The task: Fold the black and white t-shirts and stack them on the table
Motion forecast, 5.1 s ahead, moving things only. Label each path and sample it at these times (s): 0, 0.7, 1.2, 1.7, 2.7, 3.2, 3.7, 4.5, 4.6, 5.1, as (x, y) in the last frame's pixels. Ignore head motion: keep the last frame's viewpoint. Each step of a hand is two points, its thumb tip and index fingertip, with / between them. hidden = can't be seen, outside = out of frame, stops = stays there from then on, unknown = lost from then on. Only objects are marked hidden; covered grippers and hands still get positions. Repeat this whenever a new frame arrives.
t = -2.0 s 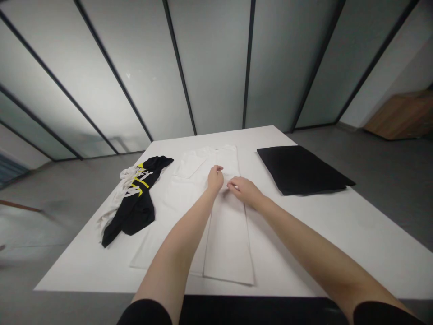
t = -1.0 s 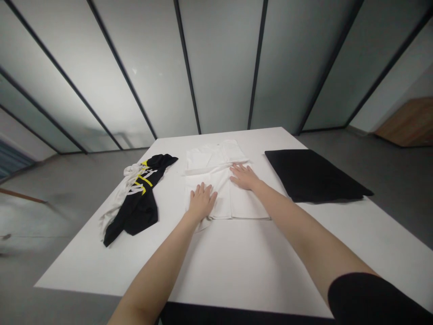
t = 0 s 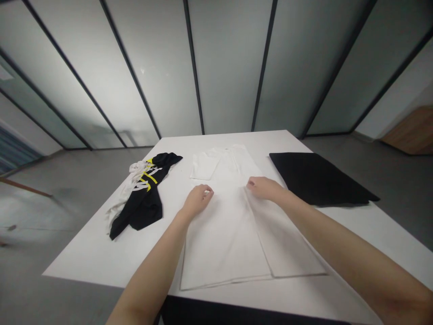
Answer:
white t-shirt: (227, 206) (228, 217) (230, 211) (227, 209) (231, 212) (239, 207) (244, 204) (243, 210) stops
left hand: (211, 193)/(211, 193) (192, 186)/(189, 186) (190, 181)/(188, 183) (182, 180)/(182, 180) (187, 178)/(187, 178) (189, 163)/(190, 165) (223, 188)/(226, 180) (200, 181)/(201, 181) (201, 177)/(202, 177) (212, 182)/(213, 177)
right hand: (248, 185)/(248, 186) (236, 201)/(236, 188) (238, 192)/(235, 179) (235, 184)/(230, 179) (225, 288)/(221, 286) (267, 237)/(270, 240) (276, 234)/(271, 223) (278, 233)/(283, 231) (280, 234)/(287, 232) (280, 234)/(289, 231)

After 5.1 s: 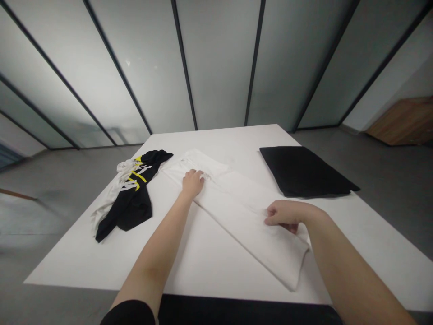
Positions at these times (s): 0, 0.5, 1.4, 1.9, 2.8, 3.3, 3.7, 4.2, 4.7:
white t-shirt: (231, 205) (233, 205) (235, 208) (237, 216) (239, 215) (236, 221) (223, 213) (220, 204) (221, 207)
left hand: (201, 178)/(202, 174) (206, 178)/(204, 173) (191, 178)/(182, 172) (193, 183)/(181, 176) (187, 181)/(182, 174) (208, 202)/(199, 187) (202, 176)/(199, 172) (205, 173)/(202, 167) (210, 177)/(209, 170)
right hand: (266, 227)/(275, 224) (269, 220)/(273, 216) (231, 248)/(223, 222) (209, 228)/(204, 216) (217, 212)/(211, 201) (214, 203)/(211, 188) (207, 184)/(210, 172) (217, 178)/(212, 173) (217, 184)/(215, 175)

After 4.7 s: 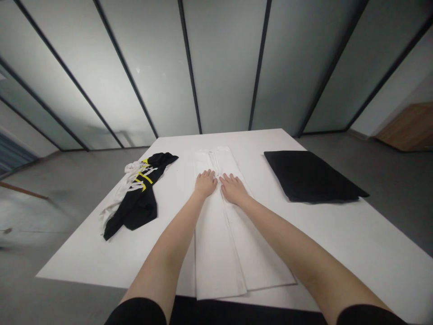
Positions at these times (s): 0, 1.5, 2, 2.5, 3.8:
white t-shirt: (226, 209) (229, 237) (231, 248) stops
left hand: (215, 179)/(214, 172) (221, 204)/(221, 206) (206, 191)/(210, 193) (205, 192)/(198, 195) (203, 185)/(207, 190)
right hand: (222, 186)/(219, 177) (232, 215)/(236, 223) (242, 196)/(236, 198) (246, 197)/(257, 200) (245, 185)/(246, 187)

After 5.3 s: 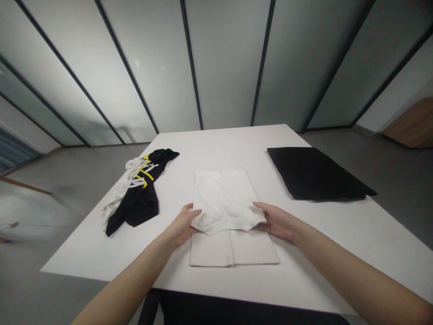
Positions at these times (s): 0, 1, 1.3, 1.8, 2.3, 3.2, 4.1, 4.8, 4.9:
white t-shirt: (227, 212) (225, 191) (228, 204) (229, 235) (228, 220) (221, 219) (219, 209) (261, 145) (293, 135)
left hand: (201, 209)/(197, 202) (201, 200)/(199, 189) (201, 209)/(204, 200) (228, 217)/(227, 210) (211, 183)/(206, 174) unknown
right hand: (250, 208)/(247, 208) (250, 203)/(250, 189) (252, 210)/(248, 203) (232, 209)/(226, 209) (234, 183)/(237, 175) (239, 197)/(241, 196) (236, 190)/(234, 190) (273, 136)/(264, 131) (296, 136)/(288, 127)

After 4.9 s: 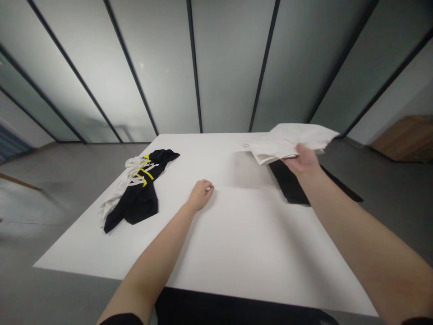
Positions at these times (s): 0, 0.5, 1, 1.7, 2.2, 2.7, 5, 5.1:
white t-shirt: (291, 143) (309, 168) (316, 180) (318, 183) stops
black t-shirt with white and yellow print: (139, 188) (139, 188) (139, 188) (139, 188) (140, 187) (214, 189) (226, 188) (224, 181)
left hand: (212, 190)/(215, 191) (213, 191)/(215, 193) (213, 191)/(215, 192) (185, 178)/(182, 175) (156, 169)/(157, 168) (186, 154)/(186, 156) (184, 156)/(179, 151) (191, 161)/(189, 158)
right hand: (293, 144)/(286, 135) (313, 172)/(311, 162) (307, 189)/(310, 184) (273, 196)/(272, 196) (256, 195)/(256, 199) unknown

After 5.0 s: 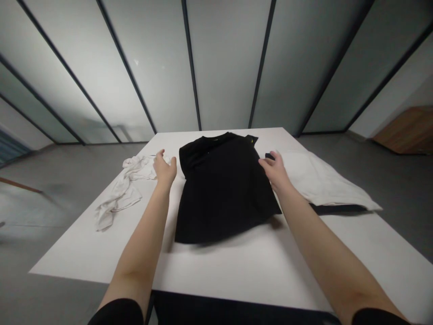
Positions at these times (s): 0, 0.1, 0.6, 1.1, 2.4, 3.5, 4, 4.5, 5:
black t-shirt with white and yellow print: (223, 188) (222, 181) (221, 187) (224, 232) (221, 230) (221, 231) (225, 239) (222, 219) (221, 223)
left hand: (179, 155)/(173, 150) (186, 160)/(185, 157) (211, 198)/(203, 199) (208, 195)/(202, 194) (170, 173)/(169, 175) (199, 186)/(196, 178) (206, 194)/(197, 191) (203, 172)/(197, 165) (206, 194)/(198, 183)
right hand: (257, 159)/(262, 150) (249, 168)/(255, 158) (244, 209)/(245, 208) (237, 193)/(236, 190) (266, 164)/(266, 158) (234, 184)/(235, 174) (240, 184)/(239, 180) (233, 169)/(235, 162) (225, 196)/(230, 184)

